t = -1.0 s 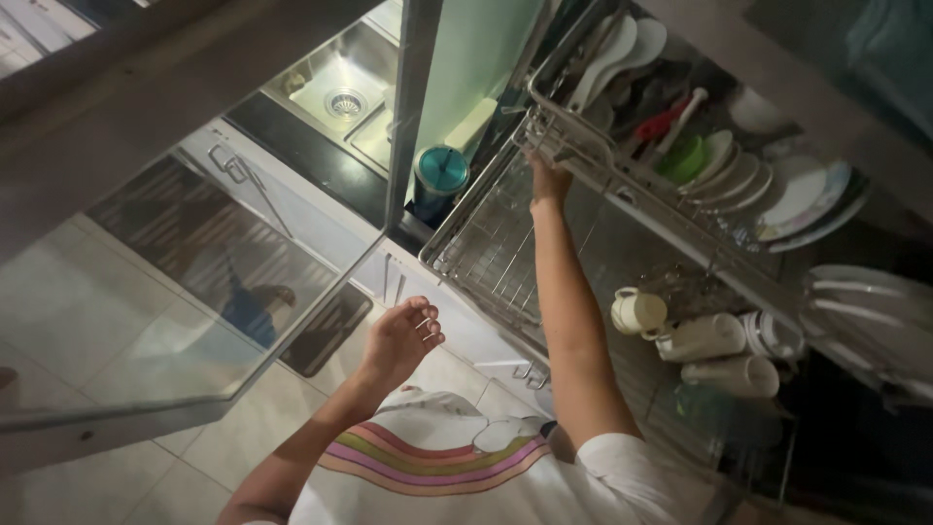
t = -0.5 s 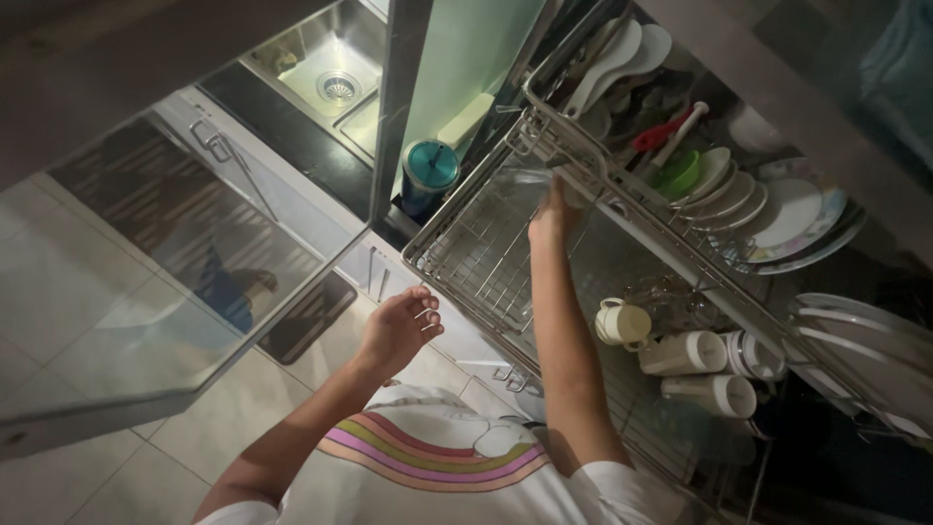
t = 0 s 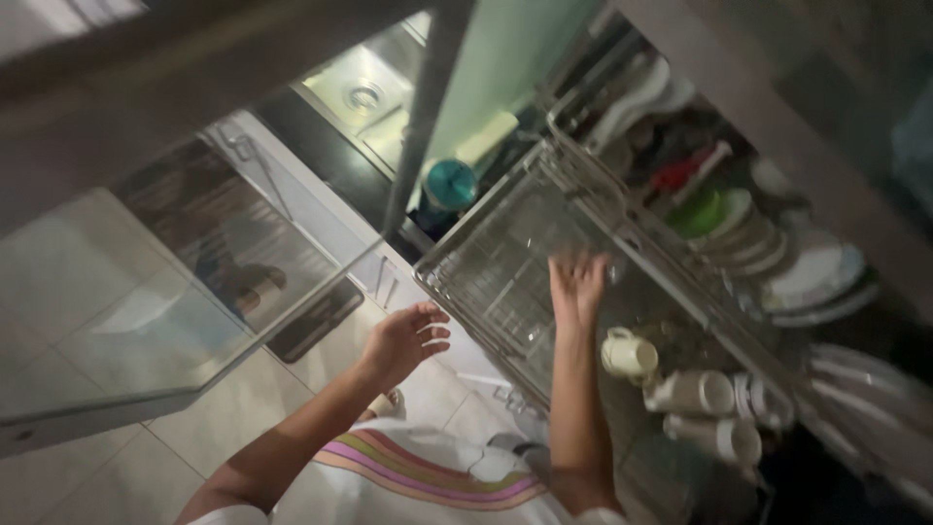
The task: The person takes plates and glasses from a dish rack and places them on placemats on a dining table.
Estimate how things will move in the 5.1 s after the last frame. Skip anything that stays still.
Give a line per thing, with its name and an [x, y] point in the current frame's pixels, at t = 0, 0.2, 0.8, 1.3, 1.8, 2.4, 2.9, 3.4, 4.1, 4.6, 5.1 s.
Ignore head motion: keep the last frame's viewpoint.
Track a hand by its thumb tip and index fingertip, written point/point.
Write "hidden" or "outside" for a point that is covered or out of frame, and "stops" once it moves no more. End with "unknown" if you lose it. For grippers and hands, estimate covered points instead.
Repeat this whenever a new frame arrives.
clear footed glass: [566, 262] [539, 288] [271, 467] outside outside outside outside outside outside outside outside
left hand: [416, 309]/[430, 312] [402, 298]/[434, 303] [83, 504]/[173, 489] outside outside outside outside outside outside outside outside
right hand: [606, 253]/[595, 250] [581, 307]/[563, 283] [326, 452]/[317, 424] outside outside outside outside outside outside outside outside

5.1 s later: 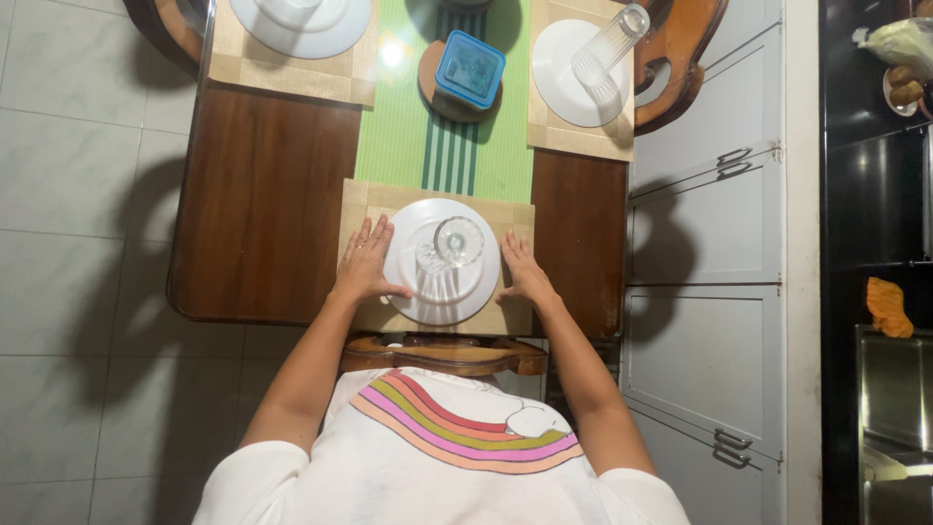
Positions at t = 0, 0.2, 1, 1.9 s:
left hand: [409, 302]/[388, 222] [407, 300]/[388, 218] [406, 294]/[387, 215] [392, 237]/[384, 225]
right hand: [500, 303]/[504, 234] [498, 299]/[501, 232] [439, 269]/[450, 213] [513, 313]/[534, 273]

